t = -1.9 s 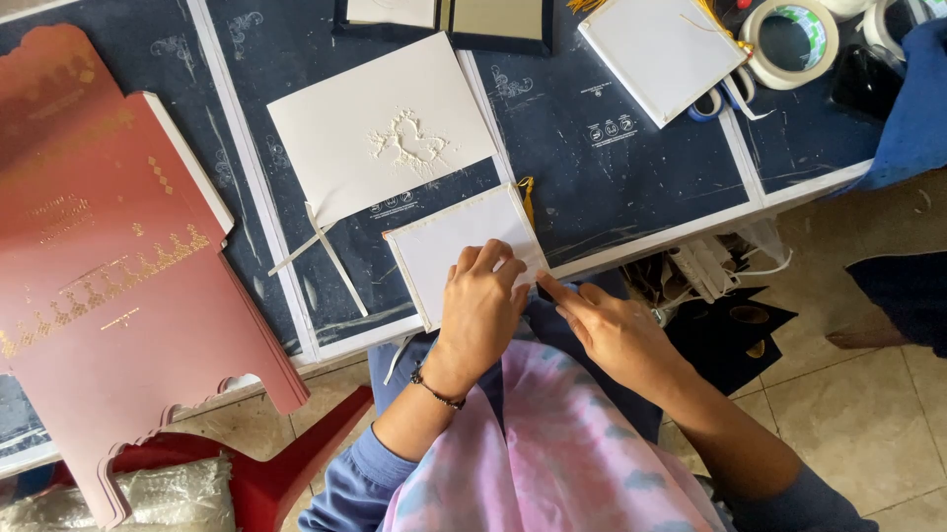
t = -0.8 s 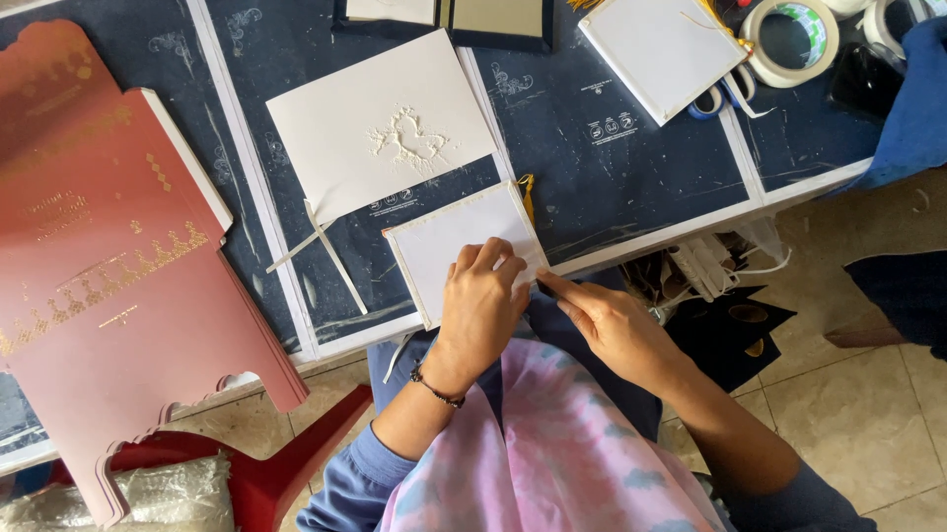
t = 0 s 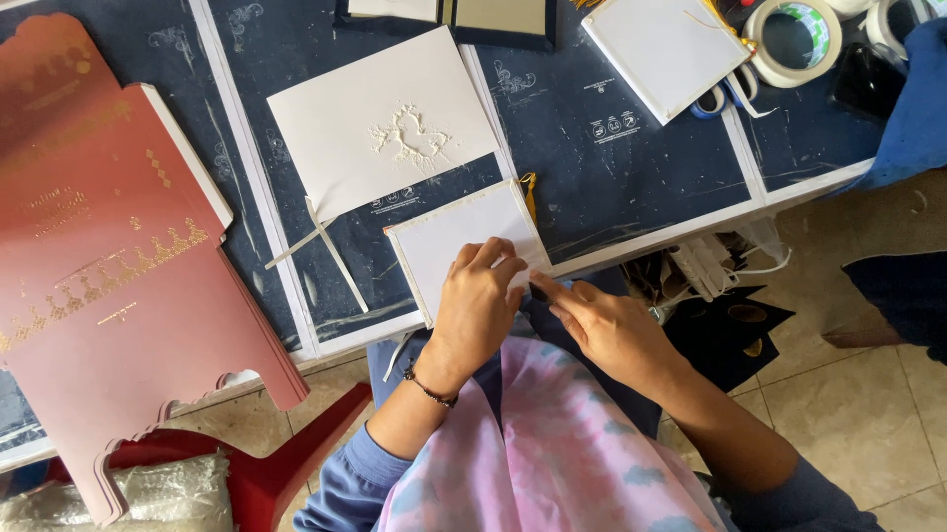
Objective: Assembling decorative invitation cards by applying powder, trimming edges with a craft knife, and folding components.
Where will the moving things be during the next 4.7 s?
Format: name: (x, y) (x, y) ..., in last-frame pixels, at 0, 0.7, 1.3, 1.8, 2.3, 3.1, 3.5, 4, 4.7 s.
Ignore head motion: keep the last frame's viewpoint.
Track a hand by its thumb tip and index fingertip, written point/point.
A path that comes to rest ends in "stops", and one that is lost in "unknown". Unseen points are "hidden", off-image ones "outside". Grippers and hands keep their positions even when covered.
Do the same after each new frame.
right hand: (557, 309)/(535, 279) (556, 312)/(530, 281) (557, 308)/(532, 281) (547, 303)/(521, 274) (548, 305)/(526, 276) (560, 306)/(539, 271) (551, 308)/(536, 279) (565, 312)/(552, 269) (563, 306)/(556, 265)

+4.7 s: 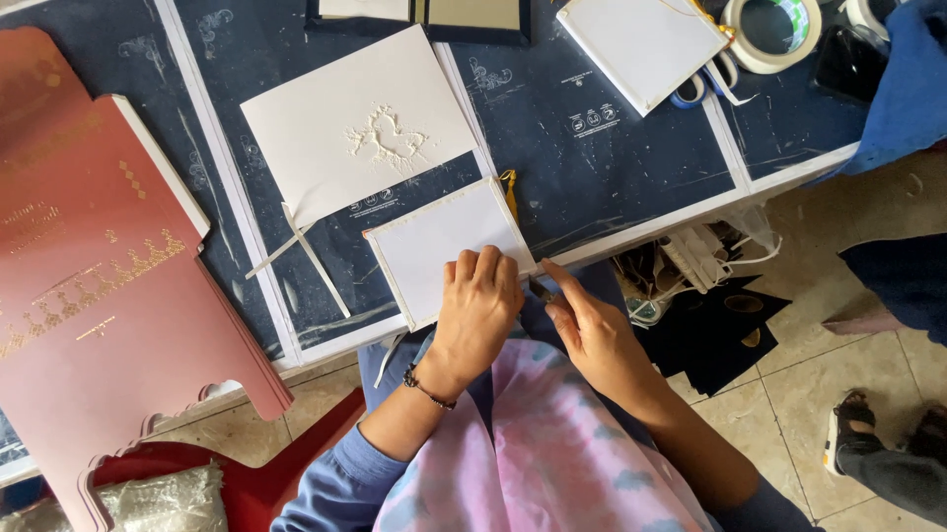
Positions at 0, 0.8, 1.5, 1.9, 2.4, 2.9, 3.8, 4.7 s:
pink craft knife: (545, 294) (547, 293) (562, 301) (544, 294) (537, 290) (534, 284) (540, 285) (544, 293)
thin curled white trim strip: hidden hidden hidden hidden hidden hidden (421, 316) (395, 339)
left hand: (506, 280)/(503, 280) (511, 281)/(508, 276) (510, 268)/(513, 276) (514, 269)/(514, 276) (516, 272)/(516, 275) (516, 274)/(514, 276) (367, 299)/(376, 298) (328, 350)/(329, 346)
right hand: (547, 306)/(539, 264) (555, 304)/(539, 273) (560, 307)/(549, 312) (543, 307)/(541, 315) (543, 309)/(542, 303) stops

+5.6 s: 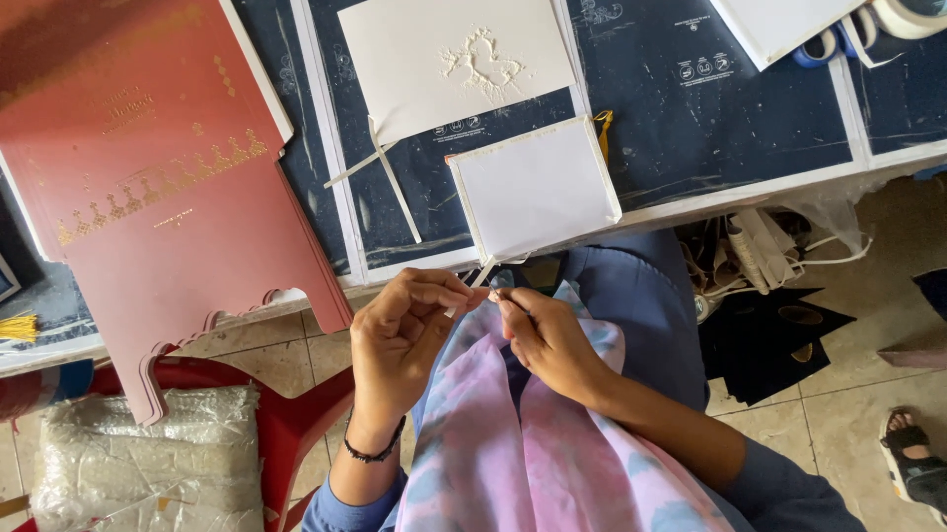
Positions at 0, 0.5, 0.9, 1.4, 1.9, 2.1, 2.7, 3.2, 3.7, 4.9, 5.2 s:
pink craft knife: (511, 307) (513, 309) (514, 348) (521, 356) (523, 327) (604, 234) (673, 178) (726, 135) stops
thin curled white trim strip: (479, 278) (477, 282) (486, 269) (493, 281) (421, 308) (297, 202) (308, 198) stops
left hand: (462, 304)/(461, 310) (448, 318)/(455, 322) (468, 293)/(473, 294) (487, 318)/(502, 322) (372, 314)/(389, 317) (284, 240)/(282, 237) (394, 229)/(377, 205) outside outside outside outside
right hand: (503, 301)/(503, 333) (499, 303)/(488, 296) (495, 296)/(487, 312) (495, 293)/(490, 316) (505, 298)/(488, 309) (594, 248)/(591, 242) (619, 109)/(628, 67) (656, 127)/(650, 119) (650, 122)/(641, 123) stops

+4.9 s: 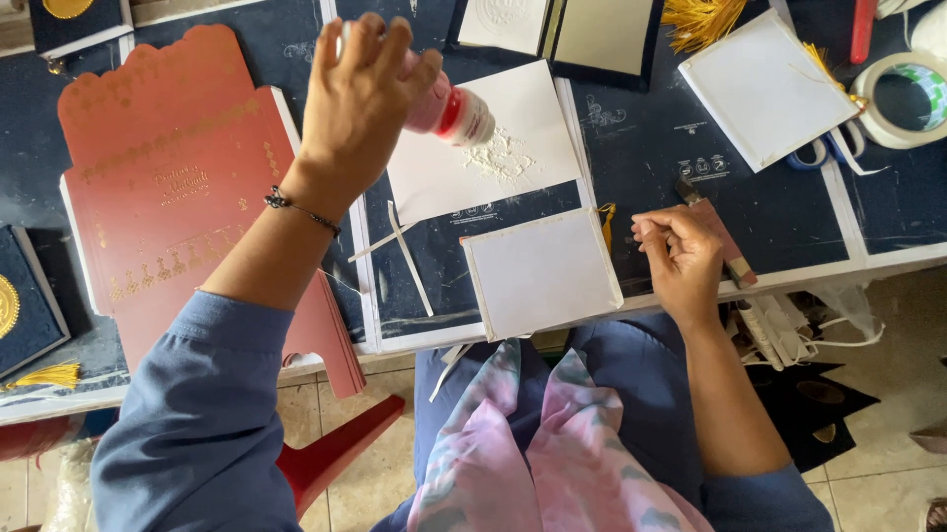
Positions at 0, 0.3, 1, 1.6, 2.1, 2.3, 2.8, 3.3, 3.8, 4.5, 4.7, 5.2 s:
pink powder bottle: (419, 98) (420, 94) (414, 97) (407, 104) (406, 103) (403, 106) (395, 109) (344, 98) outside outside outside hidden
left hand: (405, 89)/(425, 53) (405, 87)/(424, 55) (392, 90)/(415, 56) (384, 101)/(406, 63) (376, 104)/(402, 62) (380, 106)/(399, 67) (376, 111)/(393, 69) (356, 133)/(352, 67) (26, 88)/outside unknown
right hand: (647, 220)/(637, 222) (646, 221)/(636, 220) (647, 220)/(635, 220) (646, 219)/(636, 220) (647, 222)/(635, 221) (647, 220)/(635, 221) (646, 223)/(634, 223) (648, 220)/(640, 222) (643, 219)/(637, 219) (510, 206)/(509, 150) (483, 206)/(473, 150) (618, 180)/(570, 191)

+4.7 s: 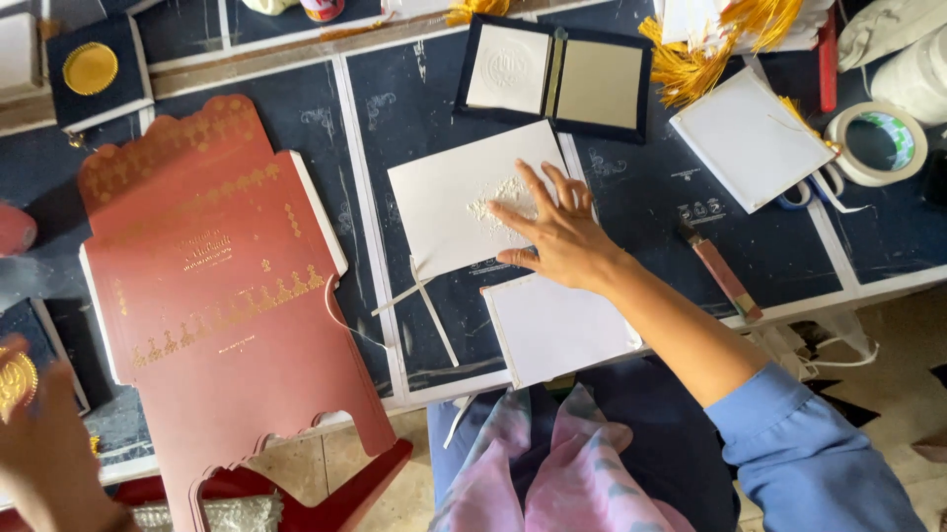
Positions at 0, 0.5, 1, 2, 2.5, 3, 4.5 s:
left hand: (60, 359)/(29, 343) (335, 413)/(332, 401) (457, 366)/(475, 359) (467, 366)/(484, 348) (498, 379)/(522, 369) (543, 374)/(531, 360) (534, 367)/(519, 348)
right hand: (501, 254)/(489, 202) (636, 232)/(591, 242) (643, 403)/(628, 333) (563, 420)/(584, 356) (573, 414)/(553, 362) (576, 333)/(564, 286) (551, 424)/(543, 357)

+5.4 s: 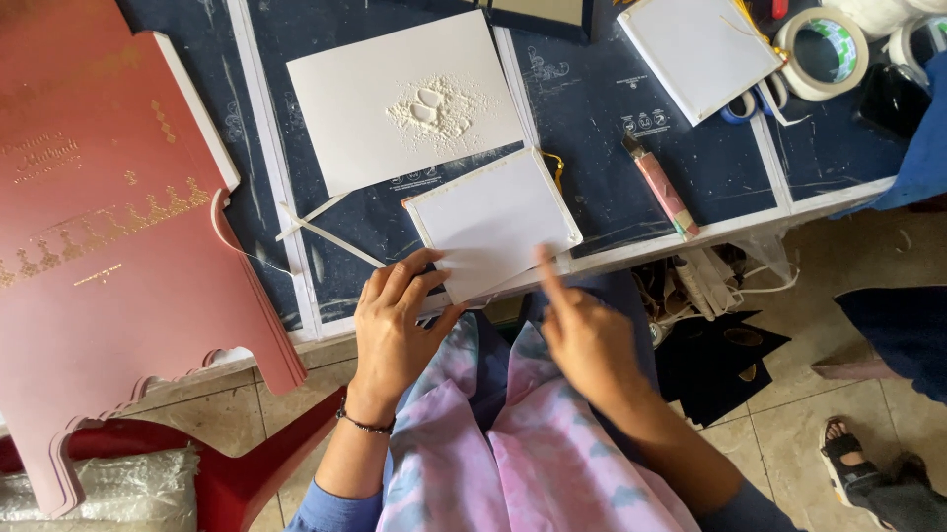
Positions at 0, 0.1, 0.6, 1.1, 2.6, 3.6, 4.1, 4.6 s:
white card with gold tassel: (493, 225) (493, 225) (493, 224) (494, 225) (495, 224) (779, 23) (740, 31) (740, 31)
pink craft knife: (660, 186) (660, 186) (660, 186) (660, 186) (660, 186) (660, 186) (660, 186) (635, 166)
left hand: (462, 296)/(446, 277) (463, 296)/(447, 277) (463, 296)/(446, 277) (463, 300)/(448, 276) (467, 306)/(445, 275) (435, 292)/(428, 261) (432, 285)/(431, 264) (433, 270)/(435, 259)
right hand: (550, 317)/(536, 256) (513, 337)/(489, 281) (536, 322)/(527, 258) (534, 327)/(530, 259) (572, 224)/(561, 207) (786, 100)/(823, 63) (705, 166)/(710, 159) (635, 185)/(659, 186)

